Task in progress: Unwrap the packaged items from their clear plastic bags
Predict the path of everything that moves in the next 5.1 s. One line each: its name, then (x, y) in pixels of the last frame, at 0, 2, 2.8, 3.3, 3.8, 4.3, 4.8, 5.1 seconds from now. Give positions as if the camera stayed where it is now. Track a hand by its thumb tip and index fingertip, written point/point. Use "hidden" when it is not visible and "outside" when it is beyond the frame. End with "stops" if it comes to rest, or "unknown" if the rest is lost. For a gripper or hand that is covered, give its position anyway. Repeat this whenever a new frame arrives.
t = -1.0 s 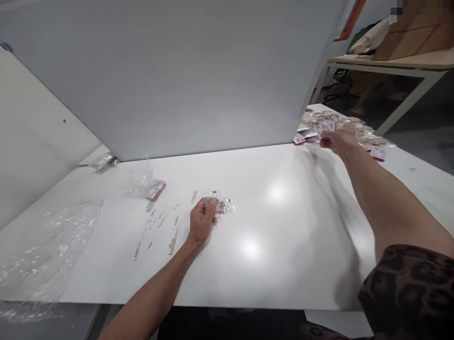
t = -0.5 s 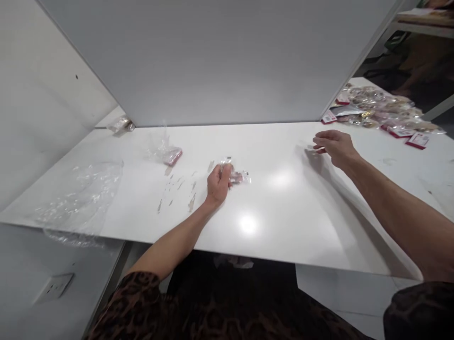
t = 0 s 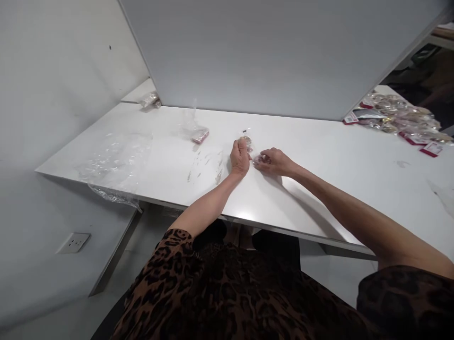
red and white packet: (201, 136) (201, 136) hidden hidden (256, 161) (270, 157) (255, 155) (258, 160)
clear plastic bag: (193, 127) (193, 127) (194, 129) (202, 124) (259, 155) (269, 149) (263, 139) (269, 141)
left hand: (243, 135)/(247, 147) (276, 152)/(275, 160) (208, 137)/(194, 127) (204, 135)/(204, 135) (257, 146)/(253, 151) (268, 154)/(259, 145) (257, 146)/(244, 141) (260, 149)/(248, 143)
right hand: (256, 166)/(260, 161) (356, 127)/(368, 125) (257, 158)/(259, 155) (259, 156)/(261, 153) (262, 150)/(268, 148) (286, 138)/(284, 141) (267, 145)/(275, 138) (268, 145)/(269, 149)

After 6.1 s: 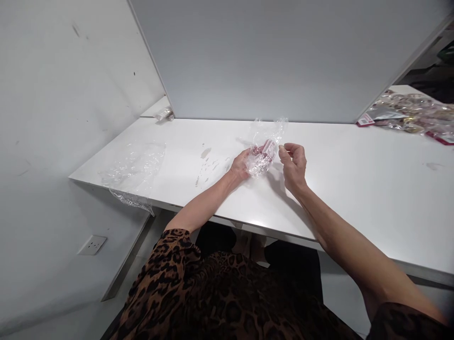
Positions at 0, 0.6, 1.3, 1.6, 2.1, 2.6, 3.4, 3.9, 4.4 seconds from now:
red and white packet: (265, 154) (273, 157) (270, 168) (270, 178) (279, 170) (265, 171) (270, 160) (278, 153) (284, 156)
clear plastic bag: (265, 146) (260, 153) (259, 142) (255, 145) (256, 143) (249, 143) (241, 142) (244, 146) hidden
left hand: (254, 148)/(261, 145) (244, 145)/(244, 148) (236, 138)/(233, 142) (231, 136)/(228, 142) (221, 135)/(219, 140) unknown
right hand: (279, 146)/(283, 148) (276, 148)/(277, 149) (269, 154)/(274, 152) (260, 167)/(268, 151) (281, 161)/(286, 147) (275, 152)/(277, 148) (262, 162)/(265, 153) (281, 159)/(284, 144) (283, 158)/(286, 155)

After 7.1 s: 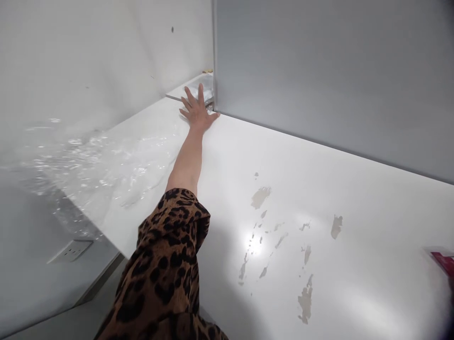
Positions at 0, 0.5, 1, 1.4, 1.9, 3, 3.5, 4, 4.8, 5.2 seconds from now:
red and white packet: hidden hidden (447, 264) (442, 258) outside stops
clear plastic bag: hidden (207, 94) (212, 114) (305, 186) (392, 275) (402, 261) outside outside outside outside
wrapped round brown snacks: hidden (208, 98) (213, 120) (293, 181) (357, 246) (386, 253) outside outside outside outside
gold snack bars in clear bag: hidden (205, 88) (206, 110) (285, 168) (346, 223) (293, 210) stops
silver-white flat packet: hidden (200, 87) (196, 107) (274, 159) (337, 200) (273, 207) stops
left hand: (217, 116)/(199, 86) (200, 110)/(195, 96) (198, 135)/(196, 126) (261, 197)/(259, 183) (321, 222)/(307, 212) (382, 221)/(374, 232) (423, 241)/(397, 240) (355, 217)/(346, 210) (362, 195)/(345, 200) (389, 215)/(366, 212)

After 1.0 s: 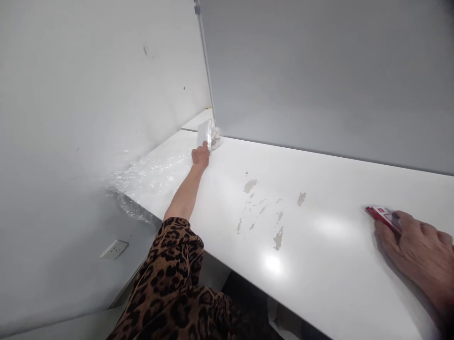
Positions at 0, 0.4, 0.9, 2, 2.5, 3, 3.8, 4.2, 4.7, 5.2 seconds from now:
red and white packet: (383, 217) (378, 213) (395, 220) stops
clear plastic bag: (214, 138) (268, 168) (307, 201) (312, 194) (346, 199) (339, 198) (319, 229) (386, 189) (320, 220) hidden
wrapped round brown snacks: (216, 141) (270, 173) (311, 207) (325, 206) (382, 218) (385, 221) (372, 248) (408, 223) (334, 227) hidden
gold snack bars in clear bag: (211, 135) (263, 165) (300, 192) (264, 186) stops
silver-white flat packet: (204, 134) (256, 161) (290, 178) (253, 186) stops
left hand: (206, 152)/(205, 146) (251, 186)/(250, 178) (283, 192)/(278, 190) (315, 186)/(313, 194) (330, 190)/(319, 193) (301, 186)/(298, 184) (293, 170)/(290, 175) (306, 178)/(307, 182) (321, 200)/(339, 211) unknown
right hand: (377, 226)/(380, 206) (376, 221)/(377, 213) (354, 217)/(347, 206) (357, 216)/(343, 208) (402, 217)/(383, 206) (419, 215)/(391, 204) (390, 253)/(366, 226) (436, 226)/(417, 218) (365, 245)/(355, 226) outside

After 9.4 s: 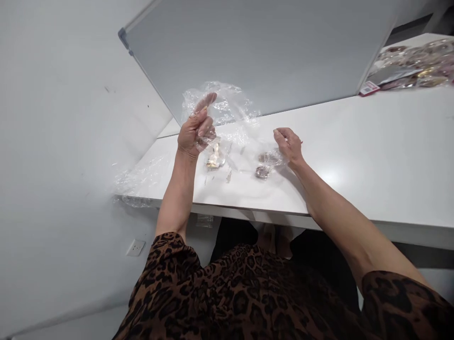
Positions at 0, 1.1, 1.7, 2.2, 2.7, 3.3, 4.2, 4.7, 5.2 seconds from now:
clear plastic bag: (228, 118) (125, 184) (131, 177) stops
gold snack bars in clear bag: (214, 156) (214, 156) (214, 156) (215, 153) (228, 154) (239, 157) (249, 148) (233, 147) (244, 142)
left hand: (196, 108)/(202, 96) (130, 177)/(124, 176) (163, 168)/(159, 166) (210, 144)/(210, 147) (210, 132)/(212, 133) (224, 138)/(229, 135) (252, 152)/(251, 151) (231, 143)/(240, 137) (239, 141)/(245, 137)
right hand: (275, 130)/(273, 134) (265, 146)/(268, 149) (259, 148)/(264, 152) (259, 149)/(262, 153) (250, 151)/(252, 150) (265, 135)/(271, 139) (292, 115)/(277, 114) (245, 167)/(247, 164) (245, 153)/(252, 137)

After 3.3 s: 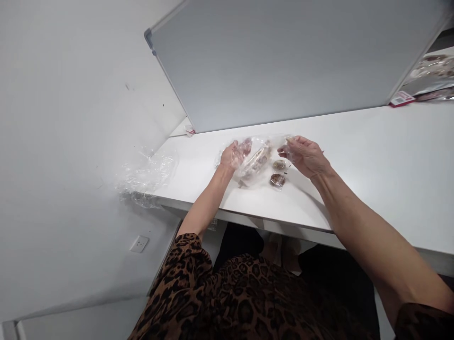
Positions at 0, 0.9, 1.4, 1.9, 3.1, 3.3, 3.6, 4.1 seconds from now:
gold snack bars in clear bag: (255, 161) (267, 153) (250, 151) (262, 146) (299, 134) (305, 136) (295, 146) (278, 156)
left hand: (239, 141)/(245, 138) (269, 158)/(267, 156) (245, 146)/(255, 141) (255, 145)/(262, 141) (272, 156)/(267, 157) (263, 157)/(262, 159) (246, 146)/(259, 149) (262, 153)/(266, 153)
right hand: (287, 141)/(291, 145) (319, 122)/(299, 120) (262, 173)/(263, 169) (261, 158)/(269, 142) (293, 137)/(310, 125) (303, 136)/(315, 131) (301, 142)/(299, 137) (281, 154)/(277, 146)

